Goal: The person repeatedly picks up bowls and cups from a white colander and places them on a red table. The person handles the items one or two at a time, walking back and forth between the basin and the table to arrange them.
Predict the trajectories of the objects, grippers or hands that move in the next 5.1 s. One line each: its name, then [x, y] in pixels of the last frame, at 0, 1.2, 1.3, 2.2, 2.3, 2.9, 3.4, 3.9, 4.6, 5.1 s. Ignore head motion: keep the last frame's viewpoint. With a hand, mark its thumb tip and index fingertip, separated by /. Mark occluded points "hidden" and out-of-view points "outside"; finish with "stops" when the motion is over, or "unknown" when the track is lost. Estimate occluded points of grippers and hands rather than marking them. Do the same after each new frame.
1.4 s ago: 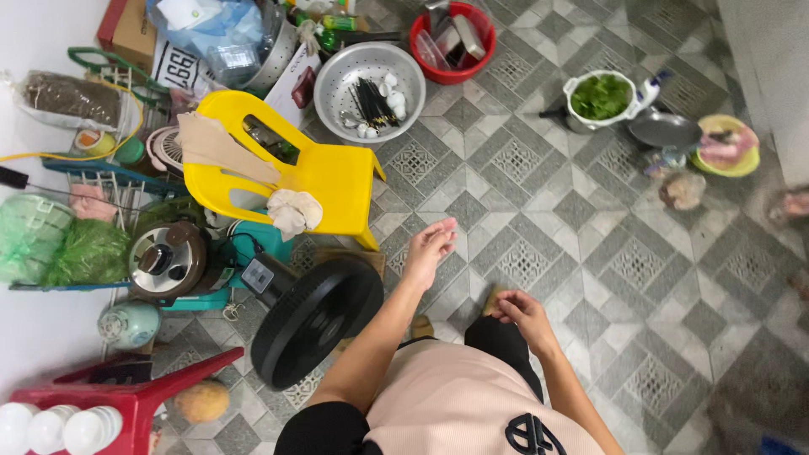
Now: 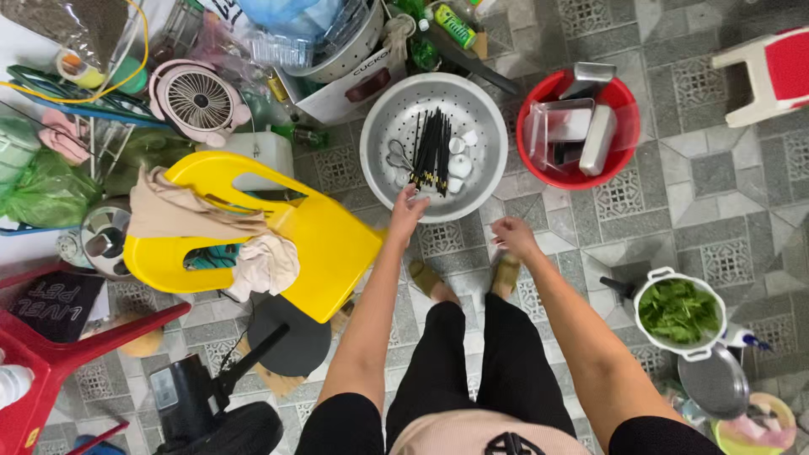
small white cup with handle: [470, 138] hidden hidden [422, 111] [419, 106] [450, 146] [426, 305] outside outside outside
small white cup with handle: [456, 145] [436, 165] [437, 161] [390, 126] [390, 124] [387, 187] outside outside outside outside
left hand: [426, 200]/[413, 185] [438, 175]/[430, 157] [437, 175]/[431, 157] [399, 130]/[381, 121] [400, 127]/[380, 117] [406, 189]/[372, 173] [358, 422]/[317, 439] outside outside outside
right hand: [490, 225]/[489, 227] [446, 158]/[444, 154] [446, 163]/[444, 154] [424, 123]/[429, 116] [420, 118]/[426, 111] [444, 167]/[448, 114] [434, 338]/[409, 305] outside outside outside

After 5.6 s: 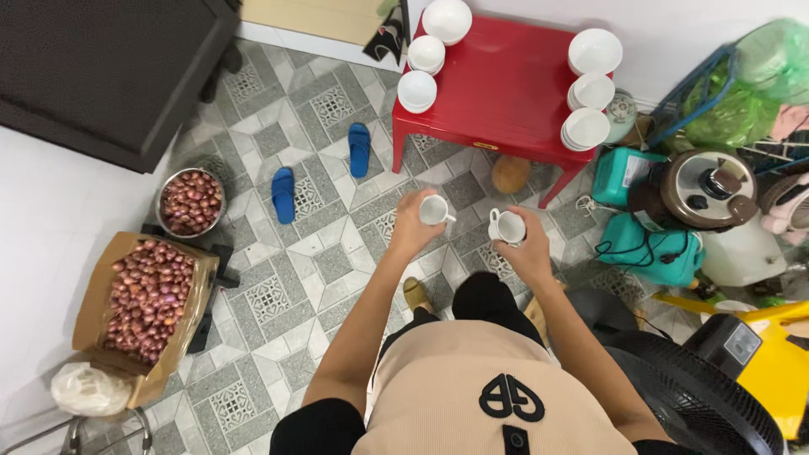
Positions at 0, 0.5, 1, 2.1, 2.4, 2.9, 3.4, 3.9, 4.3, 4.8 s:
small white cup with handle: [509, 227] [479, 133] [441, 72] [432, 49] stops
small white cup with handle: [434, 210] [411, 130] [417, 74] [420, 71] [419, 70] stops
left hand: [441, 222]/[434, 193] [422, 164]/[413, 135] [417, 117]/[414, 89] stops
right hand: [497, 243]/[512, 210] [472, 156]/[482, 129] [436, 96]/[444, 74] [422, 79]/[439, 54] [420, 76]/[439, 58] [427, 77]/[437, 49] [419, 72]/[438, 47] [429, 79]/[438, 45] [429, 83]/[440, 62] [422, 77]/[443, 60]

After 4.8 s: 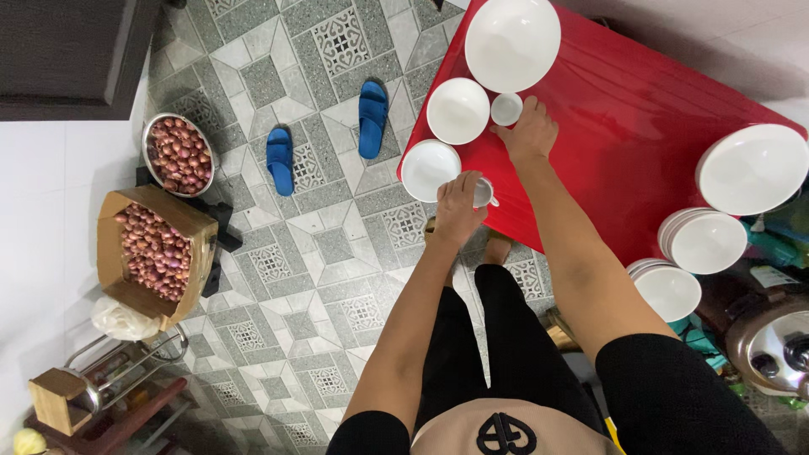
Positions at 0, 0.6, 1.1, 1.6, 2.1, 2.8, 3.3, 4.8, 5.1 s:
small white cup with handle: [480, 192] [480, 183] [479, 163] [486, 141] [486, 149] [486, 149] [486, 149] hidden hidden
left hand: [482, 209]/[478, 172] [484, 201]/[479, 162] [488, 189]/[474, 154] [487, 193]/[479, 162] [486, 200]/[480, 170] [517, 256]/[517, 207] [615, 436]/[663, 407] outside outside
right hand: [492, 131]/[525, 110] [504, 180]/[507, 179] [493, 158]/[497, 160] [496, 138]/[502, 139] [501, 158]/[509, 156] [544, 274]/[544, 267] outside/[625, 441] outside outside

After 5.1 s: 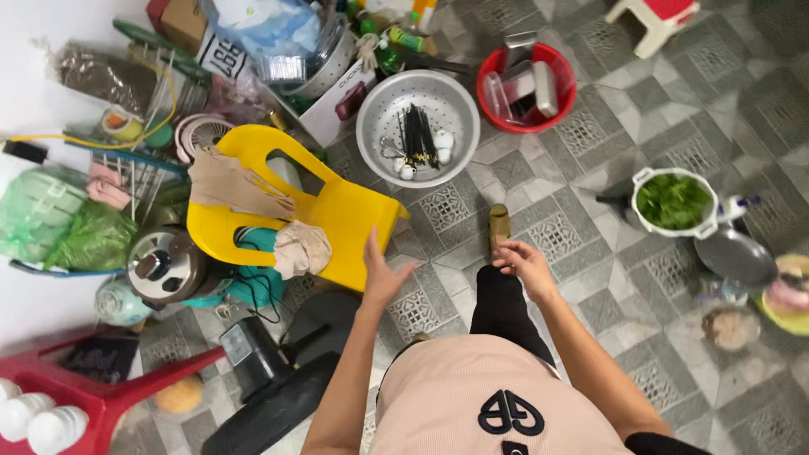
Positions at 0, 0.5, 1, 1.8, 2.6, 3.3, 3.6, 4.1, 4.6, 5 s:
small white cup with handle: [444, 155] [444, 155] [444, 155] [445, 184] [417, 159] [402, 164] [401, 164] [400, 161] [408, 164] [427, 197]
small white cup with handle: [407, 172] [407, 172] [407, 172] hidden hidden [413, 195] [417, 195] [425, 148] [430, 136] [429, 131]
left hand: [413, 266]/[372, 228] [459, 179]/[419, 157] [451, 169]/[420, 152] [422, 161]/[402, 152] [426, 157]/[414, 146] [411, 163]/[398, 156] [410, 162]/[396, 156] [401, 156]/[398, 157] [407, 162]/[406, 161] [414, 198]/[422, 190]
right hand: [504, 253]/[500, 248] [483, 139]/[479, 136] [459, 152]/[459, 149] [447, 188]/[443, 177] [419, 154]/[415, 157] [419, 197]/[407, 193] [423, 200]/[413, 194] [429, 152]/[424, 148] [432, 146]/[425, 137] [431, 144]/[425, 129]

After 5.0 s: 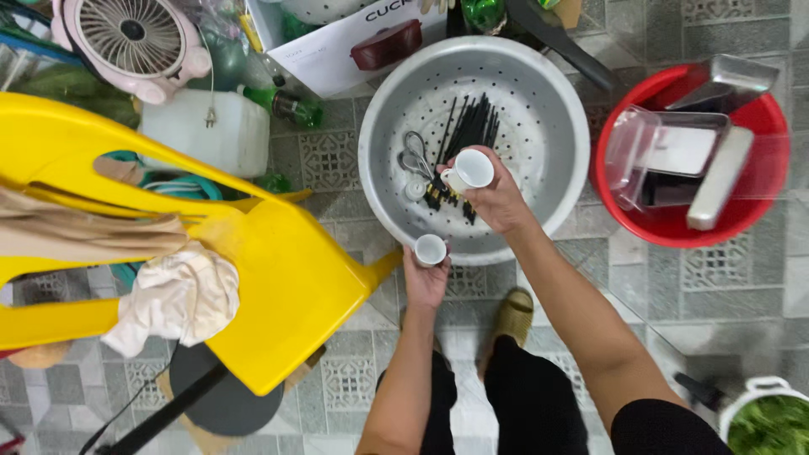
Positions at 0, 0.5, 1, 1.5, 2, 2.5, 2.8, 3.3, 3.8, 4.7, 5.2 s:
small white cup with handle: [430, 250] [380, 347] outside outside outside outside outside outside outside outside outside
small white cup with handle: [471, 171] [459, 394] hidden hidden hidden outside outside outside outside outside outside
left hand: [405, 247]/[426, 237] [351, 338]/[373, 326] outside outside outside outside outside outside outside outside outside
right hand: [466, 193]/[469, 150] [491, 339]/[487, 290] outside outside outside outside outside outside outside outside outside

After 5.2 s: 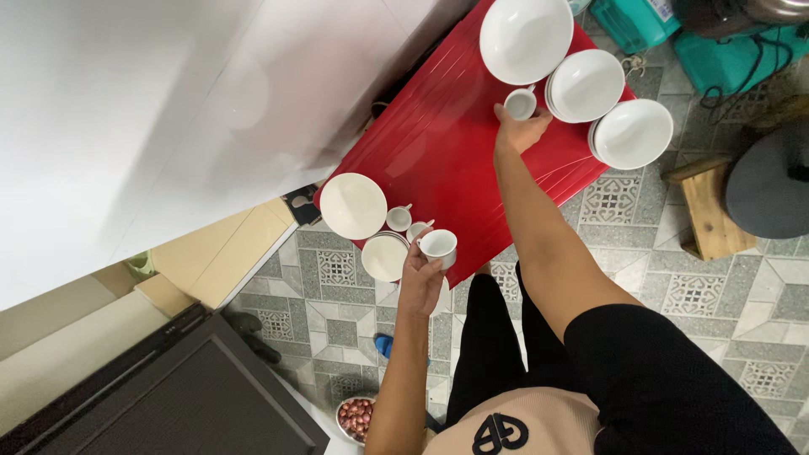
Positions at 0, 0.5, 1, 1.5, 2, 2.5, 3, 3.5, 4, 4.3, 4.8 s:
small white cup with handle: [439, 248] [450, 239] [514, 209] [541, 173] [530, 170] [519, 170] [524, 167] [520, 157] [519, 148] [528, 152] [528, 152]
small white cup with handle: [520, 105] [527, 123] [527, 123] [527, 123] [517, 132] [488, 147] [502, 146] [501, 134] [496, 128] [510, 133] [510, 133]
left hand: [440, 261]/[431, 229] [455, 252]/[443, 219] [515, 225]/[516, 184] [503, 148]/[486, 132] [500, 137]/[488, 128] [476, 155]/[479, 157] [472, 154]/[479, 127] [477, 145]/[474, 145] [476, 142]/[473, 144] [474, 145]/[466, 133] [498, 222]/[492, 199]
right hand: [497, 106]/[534, 107] [512, 121]/[535, 129] [525, 199]/[513, 195] [539, 181]/[548, 177] [524, 178]/[537, 174] [521, 179]/[532, 169] [522, 177]/[532, 171] [522, 165]/[531, 153] [526, 152]/[531, 144] [532, 157]/[535, 151] [552, 238]/[545, 239]

